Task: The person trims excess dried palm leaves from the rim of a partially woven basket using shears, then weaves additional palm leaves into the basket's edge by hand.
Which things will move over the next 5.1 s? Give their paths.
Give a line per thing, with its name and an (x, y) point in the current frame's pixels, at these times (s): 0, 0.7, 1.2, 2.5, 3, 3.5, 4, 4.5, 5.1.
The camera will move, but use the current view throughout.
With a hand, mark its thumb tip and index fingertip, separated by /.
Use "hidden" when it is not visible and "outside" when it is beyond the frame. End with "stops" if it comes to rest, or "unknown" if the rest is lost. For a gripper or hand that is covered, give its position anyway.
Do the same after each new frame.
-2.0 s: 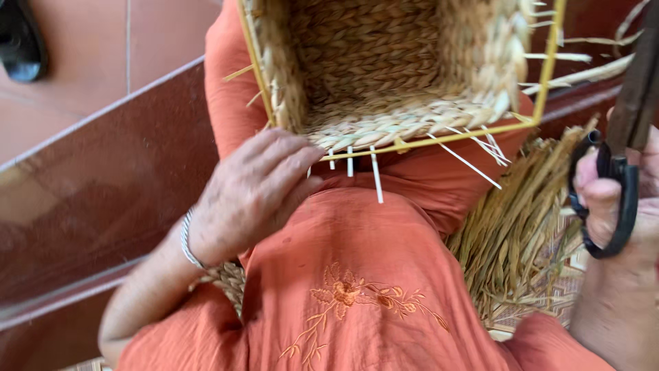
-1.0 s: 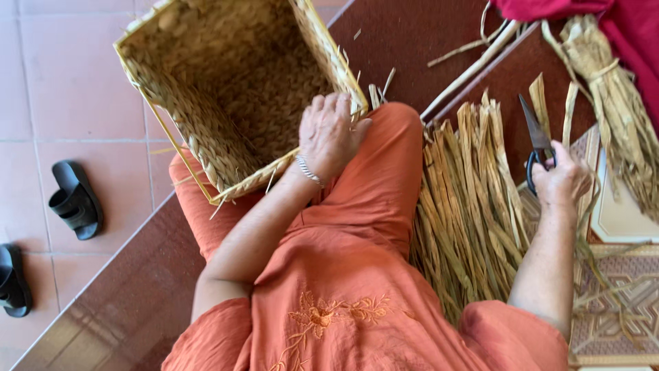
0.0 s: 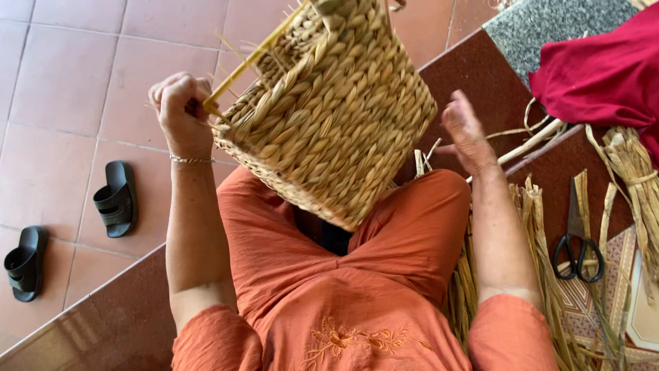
partially woven basket with yellow frame: (324, 113) (313, 136) (299, 136) (295, 131) (298, 122) (283, 128) (281, 130) stops
black-handled shears: (576, 235) (576, 235) (576, 235) (588, 207) (585, 197) (429, 106) (389, 84) (388, 74) (338, 104)
short bent palm leaf end: hidden (418, 25) (412, 64) (362, 96) (407, 92) (407, 101) (406, 101) (403, 99) (401, 92)
left hand: (190, 84)/(197, 109) (183, 97)/(192, 119) (172, 121)/(174, 145) (164, 166)/(181, 192) (186, 154)/(200, 173) (197, 154)/(207, 171) (196, 155)/(208, 170) (194, 151)/(207, 168) (203, 149)/(214, 167)
right hand: (439, 120)/(452, 96) (402, 178)/(425, 158) (384, 199)/(410, 181) (581, 224)/(587, 218) (578, 214)/(607, 211) (459, 154)/(470, 100) (430, 138)/(431, 84) (426, 138)/(441, 77) (411, 164)/(412, 84)

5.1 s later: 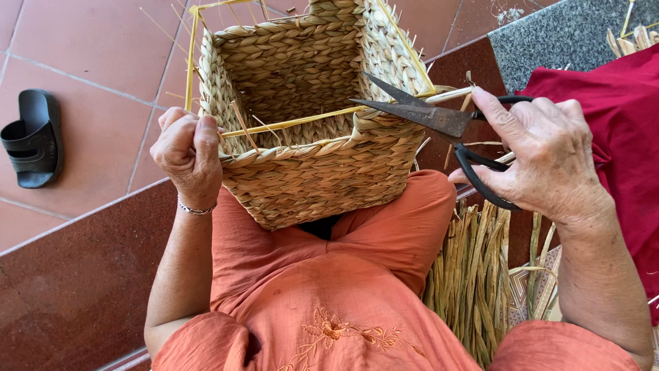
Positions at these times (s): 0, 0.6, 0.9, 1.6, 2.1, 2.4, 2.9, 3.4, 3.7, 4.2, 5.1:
partially woven basket with yellow frame: (309, 113) (310, 115) (311, 115) (313, 110) (324, 116) (330, 111) (320, 107) (318, 107) (313, 108) (313, 102) (334, 113)
black-handled shears: (453, 124) (454, 122) (452, 120) (512, 106) (455, 162) (465, 165) (474, 167) (477, 170) (461, 169) (456, 177) (451, 144)
short bent palm leaf end: (458, 94) (459, 94) (457, 94) (460, 101) (470, 96) (458, 93) (452, 90) (449, 95) (443, 94) (436, 91) (546, 68)
left hand: (207, 115)/(217, 139) (209, 116)/(219, 136) (209, 116)/(219, 136) (205, 107)/(213, 123) (363, 105)/(371, 78) (390, 96)/(408, 54) (393, 97)/(399, 86) (391, 94)/(401, 84) (385, 99)/(396, 81) (389, 87)/(400, 61) (482, 103)/(473, 90)
right hand: (452, 177)/(480, 91) (457, 175)/(478, 94) (455, 177)/(477, 92) (478, 163)/(520, 92) (429, 189)/(467, 151) (437, 184)/(467, 152) (461, 194)/(473, 163) (468, 200)/(477, 167) (444, 204)/(460, 167) (428, 205)/(459, 166) (418, 165)/(454, 131)

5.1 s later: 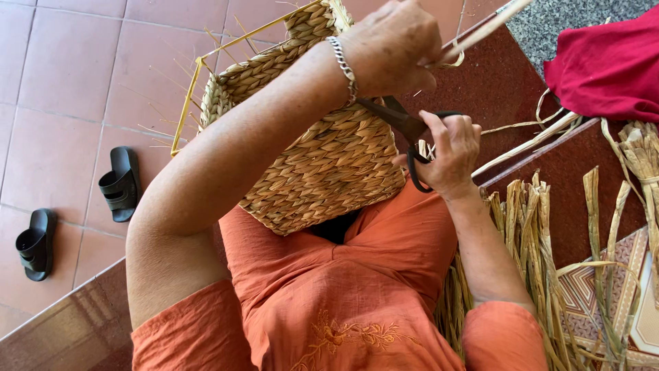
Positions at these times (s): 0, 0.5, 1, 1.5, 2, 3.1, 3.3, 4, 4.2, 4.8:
partially woven basket with yellow frame: (299, 124) (292, 127) (289, 118) (289, 118) (296, 103) (273, 103) (280, 107) (279, 112) (282, 108) (272, 108)
black-handled shears: (410, 128) (385, 119) (468, 124) (479, 160) (468, 145) (437, 223) stops
long dried palm leaf strip: hidden hidden hidden hidden hidden hidden (536, 172) (470, 134) (417, 125) (360, 79)
short bent palm leaf end: (484, 29) (483, 29) (384, 31) hidden hidden hidden hidden hidden hidden hidden
left hand: (430, 80)/(418, 70) (437, 82)/(422, 71) (397, 11)/(392, 12) (289, 54)/(290, 38) (214, 101)/(207, 73) (153, 123)/(164, 128) (164, 131)/(176, 140) (170, 105)/(164, 98) (222, 128)/(223, 120) (254, 122)/(251, 117)
right hand: (396, 156)/(427, 115) (371, 142)/(402, 101) (464, 139)/(474, 117) (516, 163)/(541, 152) (508, 155)/(534, 143) (530, 174)/(532, 177) (529, 167)/(535, 168) (473, 141)/(480, 139) (383, 118)/(381, 114) (285, 86)/(288, 86)

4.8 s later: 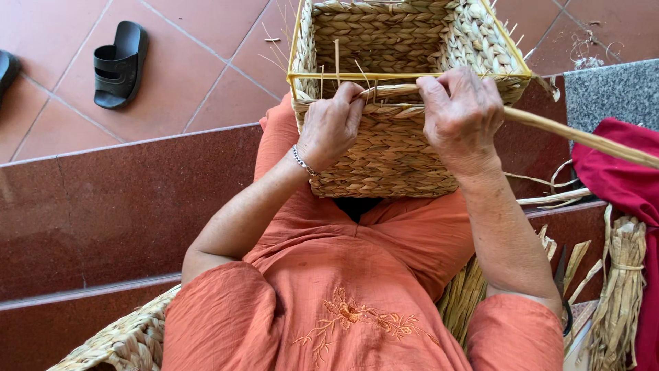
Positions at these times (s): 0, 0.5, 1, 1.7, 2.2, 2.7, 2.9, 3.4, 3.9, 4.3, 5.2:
partially woven basket with yellow frame: (396, 93) (392, 91) (409, 85) (404, 81) (406, 79) (405, 80) (405, 76) (407, 77) (409, 71) (411, 74) (403, 74)
long dried palm leaf strip: (510, 113) (484, 118) (440, 94) (404, 91) (383, 100) (347, 111) (323, 105) (333, 93) (323, 94) (333, 97) (324, 88)
left hand: (363, 96)/(360, 89) (354, 119)/(343, 124) (280, 146)/(276, 151) (330, 144)/(330, 110) (342, 115)/(352, 99) (350, 117)/(345, 103) (334, 110)/(331, 95) (355, 79)/(350, 56) (323, 107)/(312, 79) (324, 127)/(319, 96) (310, 82)/(307, 79)
right hand: (422, 78)/(424, 80) (395, 80)/(418, 88) (404, 94)/(432, 94) (402, 89)/(411, 89) (384, 128)/(398, 142) (385, 106)/(381, 97) (375, 100)/(362, 81) (366, 98)/(366, 91) (362, 97)/(355, 89) (357, 76)/(361, 79) (343, 94)/(342, 82)

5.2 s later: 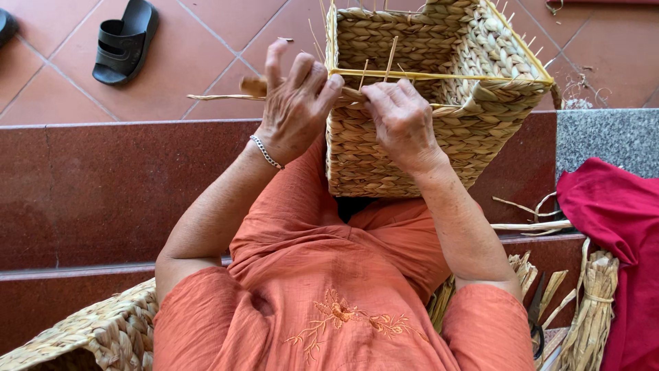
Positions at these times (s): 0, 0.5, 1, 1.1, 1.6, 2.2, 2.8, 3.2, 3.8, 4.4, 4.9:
partially woven basket with yellow frame: (427, 93) (430, 92) (433, 88) (434, 90) (431, 92) (437, 93) (433, 85) (387, 115) (375, 103) (463, 102) (463, 102)
long dried palm leaf strip: (348, 95) (357, 86) (345, 99) (346, 103) (331, 99) (347, 92) (346, 87) (306, 94) (285, 90) (381, 95) (381, 95)
thin dried palm leaf strip: hidden hidden hidden hidden hidden hidden hidden hidden (510, 242) (451, 172) (341, 134)
left hand: (335, 87)/(333, 84) (363, 88)/(364, 77) (321, 102)/(316, 86) (324, 105)/(320, 94) (321, 101)/(319, 85) (346, 95)/(354, 77) (330, 82)/(334, 70) (288, 90)/(286, 65) (231, 67)/(244, 89) (311, 119)/(302, 114) (326, 127)/(334, 120)
right hand: (366, 103)/(367, 92) (381, 87)/(384, 83) (358, 94)/(363, 90) (359, 86)/(367, 88) (354, 98)/(353, 86) (328, 112)/(349, 90) (456, 76)/(475, 52) (570, 160)/(566, 156) (513, 239)/(517, 240) (447, 164)/(454, 153) (349, 149)/(354, 141)

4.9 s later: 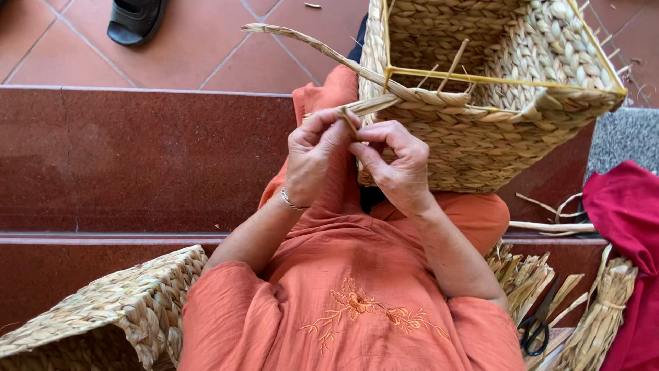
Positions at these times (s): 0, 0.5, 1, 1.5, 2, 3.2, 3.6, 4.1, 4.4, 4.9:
partially woven basket with yellow frame: (484, 88) (458, 83) (454, 80) (456, 81) (453, 78) (413, 78) (401, 78) (401, 83) (411, 79) (409, 78)
long dried palm leaf strip: (393, 91) (363, 96) (364, 107) (369, 116) (364, 93) (506, 93) (497, 91) (515, 93) (508, 96) (506, 89)
thin dried palm leaf strip: (350, 126) (315, 112) (287, 101) (296, 85) (271, 89) (427, 138) (420, 144) (431, 158) (435, 178) (433, 158)
right hand: (359, 142)/(364, 134) (372, 101)/(372, 89) (376, 103)/(388, 97) (384, 92)/(398, 90) (377, 97)/(393, 89) (551, 100)/(556, 88) (531, 94)/(540, 81) (537, 101)/(546, 99) (531, 95)/(539, 93) (533, 76)/(535, 83)

